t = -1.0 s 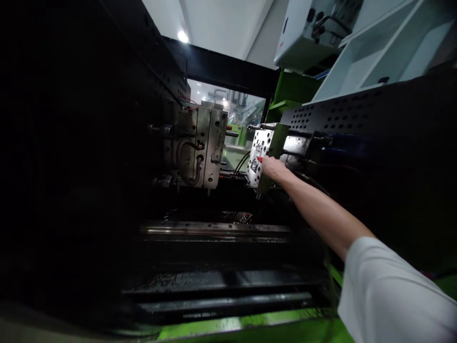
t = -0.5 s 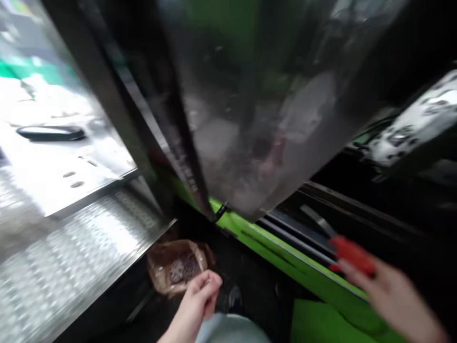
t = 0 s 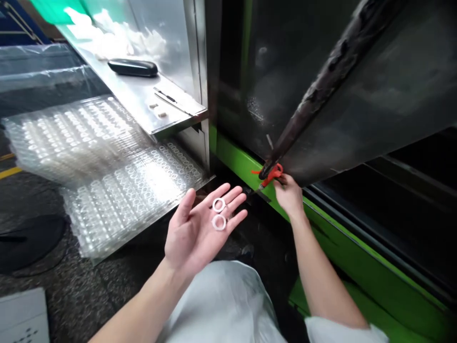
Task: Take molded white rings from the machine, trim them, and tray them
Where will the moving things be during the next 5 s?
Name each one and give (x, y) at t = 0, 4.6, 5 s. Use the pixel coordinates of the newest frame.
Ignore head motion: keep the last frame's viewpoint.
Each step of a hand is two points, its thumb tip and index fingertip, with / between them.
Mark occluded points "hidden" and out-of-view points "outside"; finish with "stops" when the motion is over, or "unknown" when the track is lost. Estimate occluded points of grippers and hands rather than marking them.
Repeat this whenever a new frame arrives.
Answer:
thin white ring: (219, 223) hidden (422, 188)

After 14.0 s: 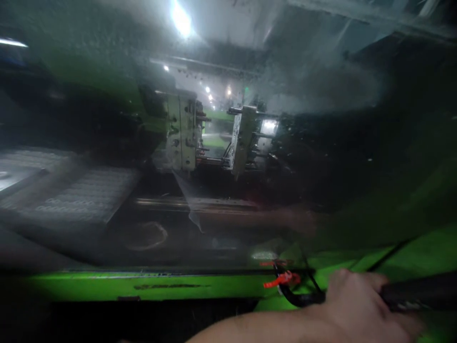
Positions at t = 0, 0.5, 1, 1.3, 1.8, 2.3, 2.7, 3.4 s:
sliding safety door with black handle: (214, 152) (206, 164) stops

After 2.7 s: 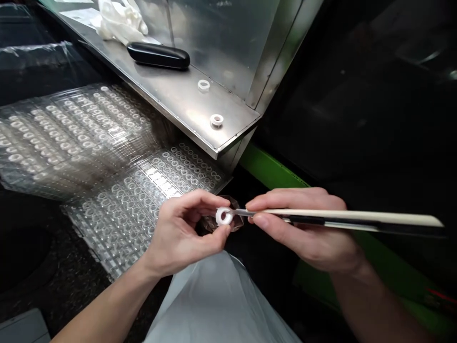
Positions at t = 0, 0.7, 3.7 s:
thick white molded ring: (224, 216) (242, 214) hidden
cream and black utility knife: (336, 219) (317, 221) hidden
left hand: (235, 228)/(233, 208) (244, 225)/(247, 208) (143, 115)/(142, 112)
right hand: (258, 218)/(246, 210) (302, 208)/(295, 210) unknown

